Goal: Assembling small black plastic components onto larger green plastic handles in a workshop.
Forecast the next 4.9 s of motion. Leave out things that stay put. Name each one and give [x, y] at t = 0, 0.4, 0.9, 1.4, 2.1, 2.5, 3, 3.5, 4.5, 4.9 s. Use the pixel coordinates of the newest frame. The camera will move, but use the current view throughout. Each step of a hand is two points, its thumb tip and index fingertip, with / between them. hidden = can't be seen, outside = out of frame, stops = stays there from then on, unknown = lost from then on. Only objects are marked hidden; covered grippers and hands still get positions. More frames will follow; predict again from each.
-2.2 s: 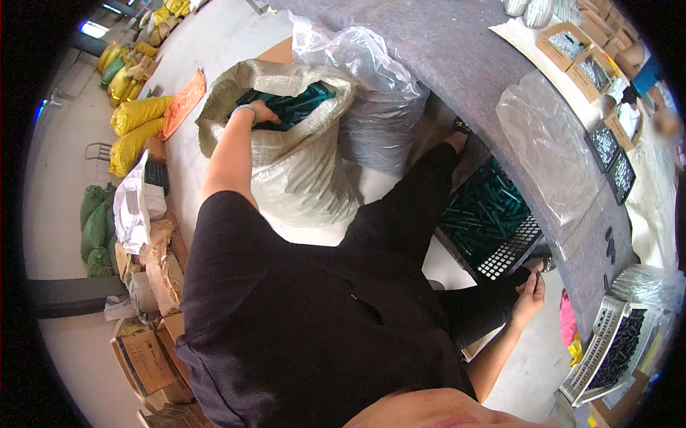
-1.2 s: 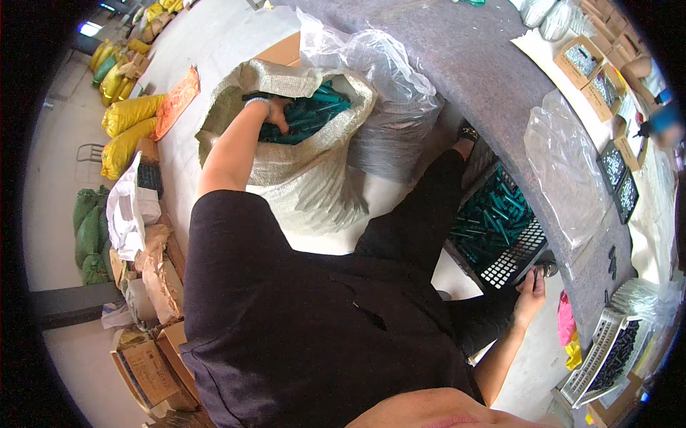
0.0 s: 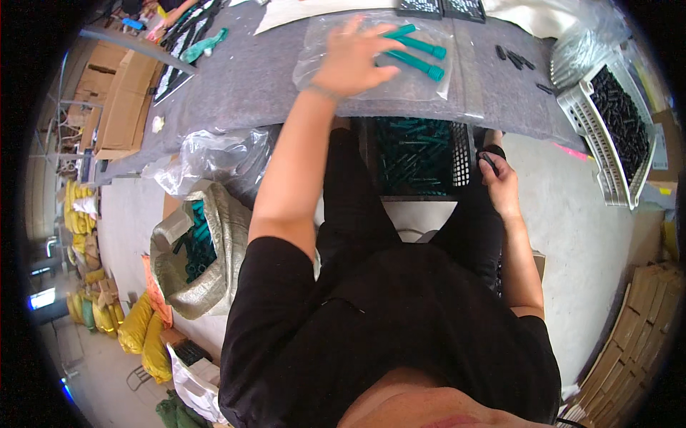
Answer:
bunch of green plastic handles: [409, 53] [431, 41] stops
bunch of green plastic handles: hidden hidden hidden [179, 241] [412, 18] [401, 26] stops
green plastic handle: hidden hidden hidden hidden [432, 59] [448, 109] [459, 147] [450, 161] [416, 171] [437, 154]
small black plastic insert: [490, 164] [510, 155] [495, 160] [497, 158] [502, 171] [500, 120] [515, 142] [482, 158] [452, 169] hidden
left hand: [379, 69]/[389, 51] [190, 254]/[180, 247] [209, 247]/[200, 239] [180, 256]/[173, 248] [418, 56]/[416, 33] [431, 112]/[446, 85] [457, 165]/[460, 147] [460, 174]/[460, 152] [451, 176]/[435, 170] [441, 166]/[433, 150]
right hand: [484, 161]/[484, 154] [499, 152]/[494, 152] [489, 157]/[484, 156] [489, 154]/[484, 153] [494, 167]/[491, 159] [495, 130]/[491, 117] [513, 140]/[502, 132] [492, 164]/[478, 151] [456, 173]/[464, 176] [461, 147]/[467, 151]

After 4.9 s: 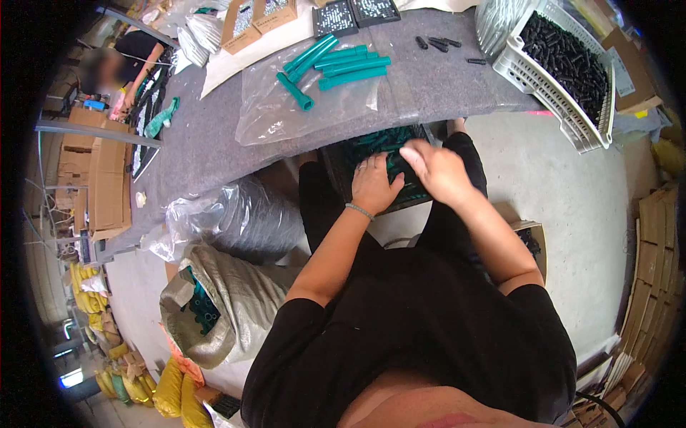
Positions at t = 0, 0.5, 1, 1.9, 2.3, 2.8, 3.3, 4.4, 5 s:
green plastic handle: [353, 77] [358, 73] [375, 107] [386, 156] [363, 167] [370, 173] [361, 175] hidden hidden
green plastic handle: [296, 92] [296, 92] [296, 92] [296, 92] [296, 92] [296, 92] [296, 92] [278, 104] [391, 169]
handful of small black plastic inserts: [437, 44] [432, 39] [439, 84] [425, 144] [422, 154] [424, 156] [418, 163] [449, 169] [436, 157]
left hand: [398, 174]/[385, 161] [369, 83]/[365, 72] [388, 110]/[383, 91] [403, 161]/[398, 146] [395, 168]/[386, 164] [401, 167]/[384, 166] [398, 175]/[382, 173] [288, 95]/[279, 88] [407, 175]/[408, 160]
right hand: [405, 151]/[415, 152] [422, 44]/[430, 35] [439, 73]/[432, 67] [417, 134]/[409, 129] [410, 164]/[408, 150] [405, 156]/[409, 150] [406, 167]/[406, 158] [443, 147]/[428, 151] [435, 135]/[417, 139]

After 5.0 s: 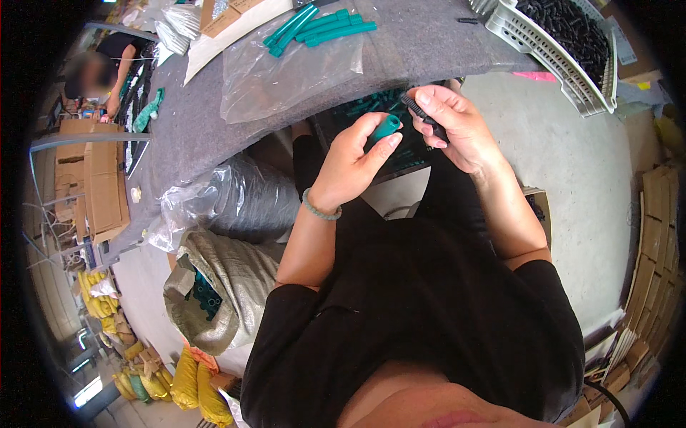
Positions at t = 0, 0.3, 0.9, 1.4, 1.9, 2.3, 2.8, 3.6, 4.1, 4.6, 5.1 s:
green plastic handle: [379, 133] [383, 134] [382, 136] [355, 146] [364, 141] [372, 107] hidden hidden hidden hidden hidden
green plastic handle: [341, 33] [341, 33] [341, 33] [341, 33] [341, 33] [341, 33] [344, 22] [385, 131] [387, 129] [362, 136] [357, 137]
handful of small black plastic inserts: [426, 117] [406, 119] [415, 115] [408, 138] [399, 135] [441, 137] [452, 119] [423, 126] [428, 119] [421, 132] [414, 131]
left hand: [397, 139]/[398, 124] [397, 143]/[392, 130] [397, 140]/[396, 128] [387, 149]/[381, 143] [385, 145]/[373, 145] [391, 111]/[378, 99] [360, 31]/[354, 21] [408, 136]/[402, 130] [404, 137]/[398, 122] [394, 142]/[388, 134] [395, 142]/[382, 133]
right hand: [424, 94]/[406, 100] [407, 118]/[395, 103] [418, 114]/[409, 109] [403, 147]/[403, 129] [391, 143]/[398, 136] [429, 124]/[424, 119] [449, 118]/[439, 95] [421, 120]/[408, 103] [416, 113]/[410, 110] [411, 139]/[410, 125] [404, 136]/[412, 130]

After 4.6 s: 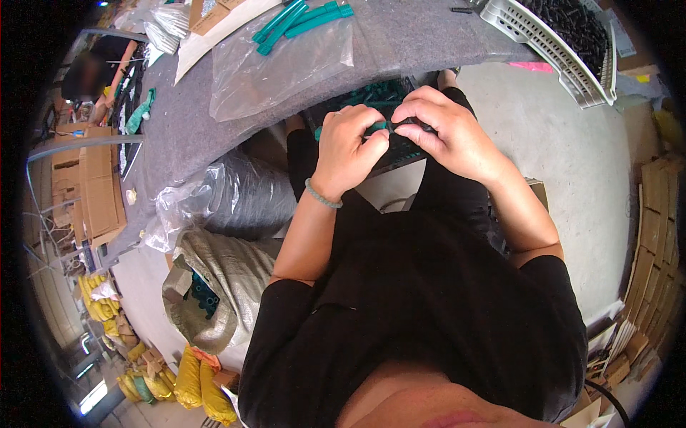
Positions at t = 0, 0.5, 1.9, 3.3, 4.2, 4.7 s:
green plastic handle: [353, 131] [347, 132] [367, 124] hidden hidden hidden
green plastic handle: hidden hidden hidden [360, 100] [344, 116] [349, 129]
handful of small black plastic inserts: [413, 125] [406, 124] [412, 114] [405, 88] [391, 106] hidden
left hand: [386, 136]/[379, 128] [387, 135]/[374, 127] [371, 128]/[363, 118] [358, 112]/[328, 61] [381, 118]/[371, 111] [386, 127]/[370, 122]
right hand: [403, 133]/[401, 118] [395, 129]/[404, 123] [400, 115]/[406, 119] [396, 94]/[393, 83] [394, 117]/[392, 99] [392, 116]/[397, 116]

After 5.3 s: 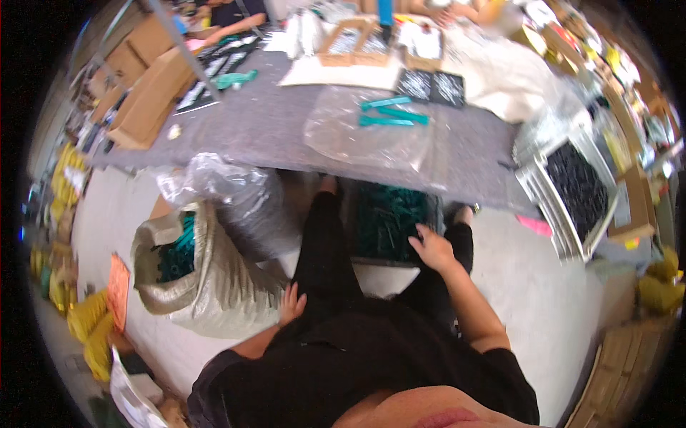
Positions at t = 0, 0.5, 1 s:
left hand: [305, 299]/[299, 287] [305, 337]/[308, 334] [313, 324]/[313, 326]
right hand: [411, 240]/[418, 227] [383, 250]/[386, 235] [350, 282]/[357, 282]

